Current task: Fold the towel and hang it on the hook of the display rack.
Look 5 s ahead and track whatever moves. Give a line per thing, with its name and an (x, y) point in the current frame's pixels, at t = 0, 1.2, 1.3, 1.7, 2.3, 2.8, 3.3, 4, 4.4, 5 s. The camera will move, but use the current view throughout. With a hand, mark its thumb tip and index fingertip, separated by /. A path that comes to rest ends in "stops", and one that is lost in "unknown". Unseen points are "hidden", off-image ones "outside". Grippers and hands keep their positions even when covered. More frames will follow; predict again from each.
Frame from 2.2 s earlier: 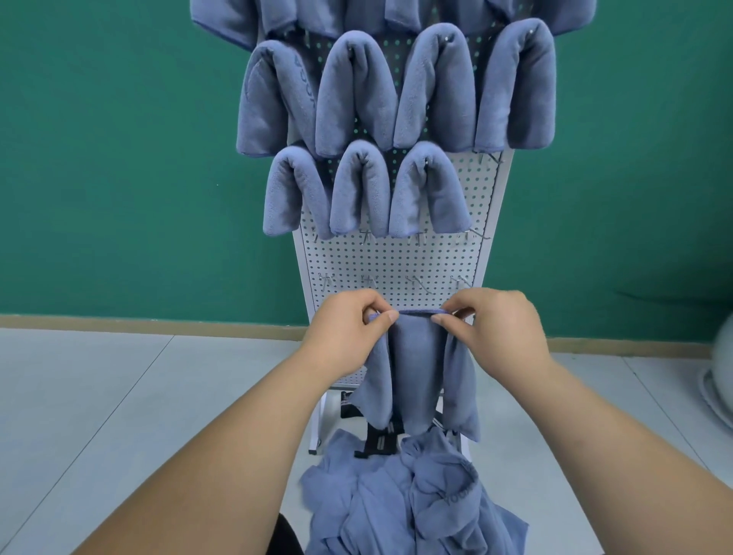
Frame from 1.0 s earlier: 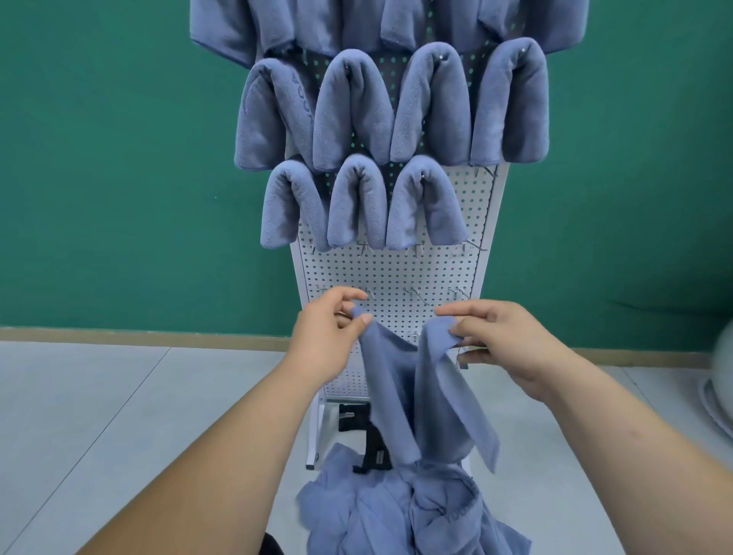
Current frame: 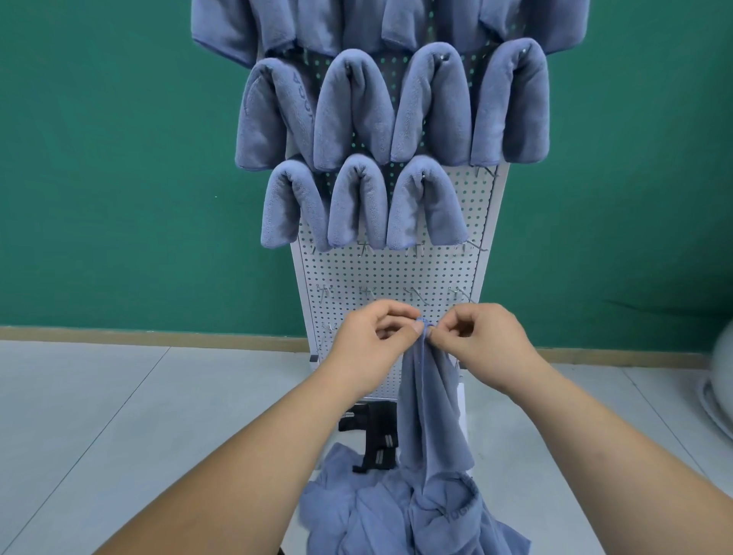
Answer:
blue towel: (431, 403) (398, 379) (400, 374) (403, 361) (403, 368) (427, 343) (424, 370) (426, 386) (425, 383) (424, 399)
left hand: (418, 330)/(417, 318) (330, 309)/(329, 305) (327, 314)/(327, 311) (320, 308)/(323, 307) (306, 314)/(312, 309) (330, 289)/(336, 297) (409, 319)/(406, 318) (394, 331)/(406, 319) (380, 326)/(379, 321) (371, 342)/(382, 315)
right hand: (428, 332)/(443, 343) (485, 355)/(489, 354) (486, 347)/(487, 343) (497, 316)/(499, 319) (483, 320)/(495, 323) (520, 285)/(515, 292) (444, 314)/(440, 315) (430, 322)/(432, 318) (459, 320)/(458, 325) (447, 347)/(454, 347)

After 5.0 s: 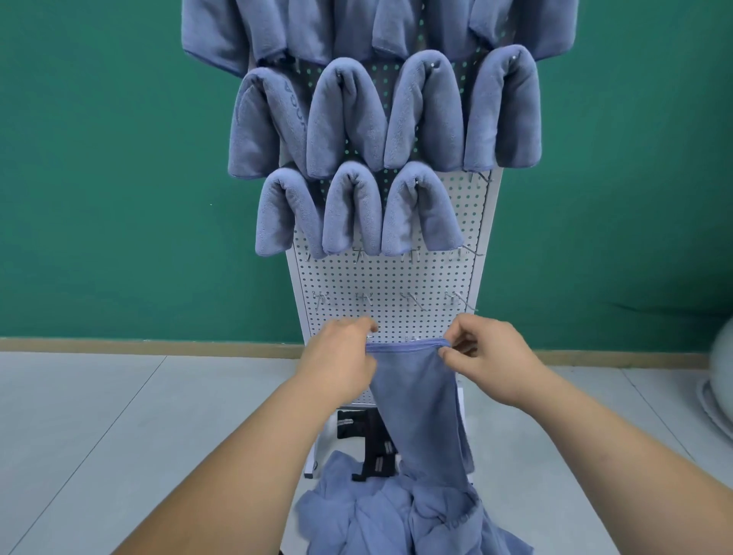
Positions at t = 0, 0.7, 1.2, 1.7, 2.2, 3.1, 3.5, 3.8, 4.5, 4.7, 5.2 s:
blue towel: (421, 406) (401, 392) (400, 369) (423, 374) (420, 351) (432, 329) (435, 356) (438, 338) (466, 314) (483, 273) (493, 197)
left hand: (367, 350)/(379, 322) (382, 312)/(390, 308) (323, 297)/(326, 299) (339, 330)/(324, 324) (350, 346)/(351, 323) (348, 314)/(343, 311) (378, 337)/(361, 342) (428, 344)/(411, 336) (472, 323)/(465, 287) (486, 276)/(481, 242) (485, 190)/(490, 187)
right hand: (444, 354)/(450, 353) (427, 420)/(442, 409) (458, 395)/(480, 388) (493, 333)/(503, 320) (489, 348)/(493, 315) (513, 327)/(514, 323) (496, 338)/(505, 338) (468, 342)/(469, 318) (482, 304)/(481, 293) (503, 263)/(512, 255) (527, 182)/(523, 175)

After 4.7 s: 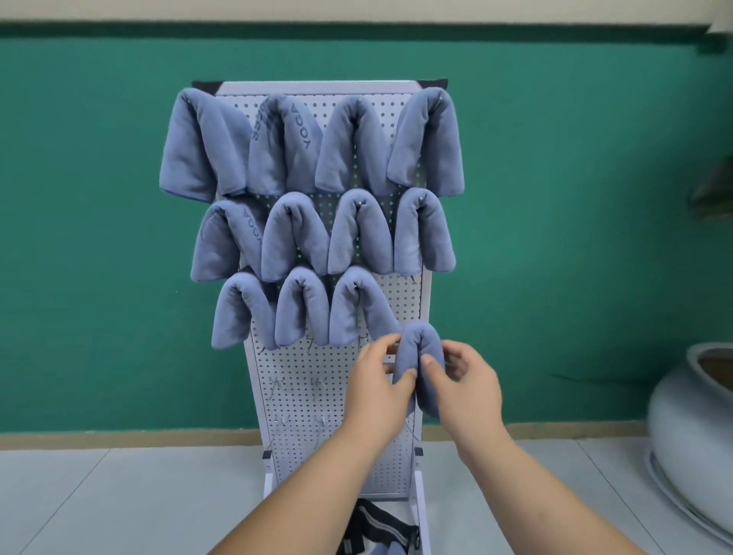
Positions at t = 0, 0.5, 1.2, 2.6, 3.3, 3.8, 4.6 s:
blue towel: (418, 360) (423, 292) (415, 295) (422, 296) stops
blue towel: hidden hidden hidden outside outside (306, 546) (316, 518)
left hand: (413, 368)/(408, 337) (408, 294)/(413, 290) (398, 305)/(399, 304) outside (361, 514)/(358, 514) (319, 489)/(325, 459) (336, 449)/(332, 447)
right hand: (425, 357)/(432, 350) (440, 288)/(437, 282) (427, 303)/(428, 298) outside (379, 522)/(378, 503) (366, 464)/(363, 464) (345, 437)/(348, 439)

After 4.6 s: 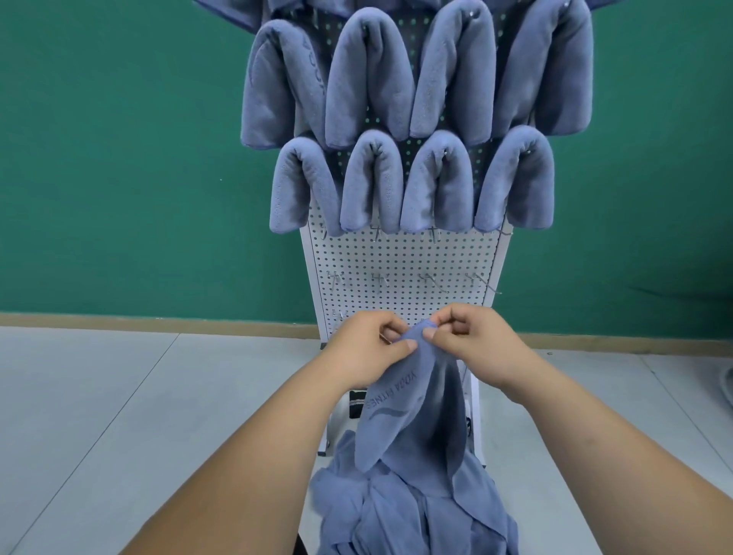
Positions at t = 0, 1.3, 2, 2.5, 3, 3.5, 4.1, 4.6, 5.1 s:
blue towel: (418, 406) (429, 376) (411, 403) (423, 361) (434, 407) (411, 395) (430, 426) (434, 407) (418, 384)
left hand: (413, 343)/(407, 340) (319, 301)/(318, 305) (400, 329)/(395, 331) (327, 293)/(327, 300) (396, 325)/(395, 315) (419, 326)/(421, 317) (420, 332)/(424, 321) (438, 345)/(429, 344) (351, 293)/(351, 296)
right hand: (426, 331)/(428, 333) (497, 347)/(505, 351) (450, 346)/(458, 347) (495, 337)/(500, 339) (460, 334)/(434, 319) (434, 328)/(443, 338) (439, 342)/(442, 345) (440, 346)/(448, 346) (495, 338)/(505, 338)

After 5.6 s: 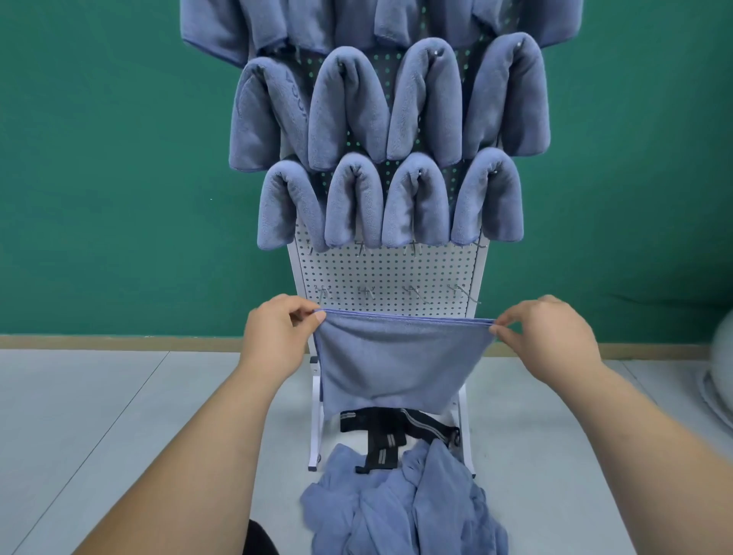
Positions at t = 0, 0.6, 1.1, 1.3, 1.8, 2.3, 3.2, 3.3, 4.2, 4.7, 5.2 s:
blue towel: (396, 362) (402, 352) (422, 366) (413, 400) (411, 394) (411, 400) (404, 367) (402, 375) (387, 383) (381, 356) (402, 341)
left hand: (319, 314)/(320, 314) (302, 298)/(305, 297) (320, 299)/(326, 312) (353, 320)/(353, 329) (400, 335)/(403, 334) (396, 337)/(411, 337) (367, 338)/(368, 339) (365, 338)/(366, 331) (379, 315)/(388, 309) (333, 287)/(342, 279) (300, 295)/(301, 300)
right hand: (492, 325)/(498, 326) (490, 288)/(491, 297) (504, 284)/(500, 300) (466, 311)/(463, 319) (411, 331)/(409, 328) (405, 344)/(411, 330) (450, 335)/(445, 331) (450, 339)/(448, 335) (408, 394)/(415, 377) (435, 413)/(448, 402) (479, 318)/(476, 317)

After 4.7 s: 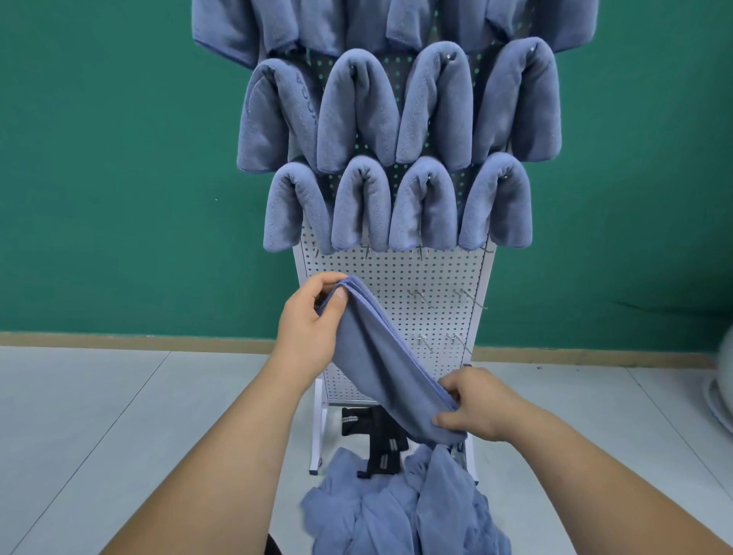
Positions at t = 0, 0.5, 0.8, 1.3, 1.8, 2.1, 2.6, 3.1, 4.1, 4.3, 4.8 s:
blue towel: (387, 362) (408, 346) (416, 368) (424, 361) (421, 328) (416, 348) (374, 331) (323, 316) (315, 263) (319, 273) (317, 276)
left hand: (340, 291)/(349, 282) (306, 298)/(306, 303) (331, 337)/(314, 312) (350, 360)/(356, 341) (338, 307)/(339, 312) (345, 329)/(332, 341) (356, 342)/(349, 325) (317, 325)/(317, 305) (300, 265)/(302, 251) (309, 285)/(310, 276) (312, 342)/(303, 315)
right hand: (440, 419)/(454, 408) (486, 324)/(483, 323) (494, 340)/(504, 307) (490, 359)/(483, 335) (495, 321)/(494, 318) (481, 338)/(495, 340) (383, 343)/(400, 327) (324, 320)/(333, 302) (326, 262)/(325, 252) (324, 285)/(329, 279) (336, 346)/(340, 307)

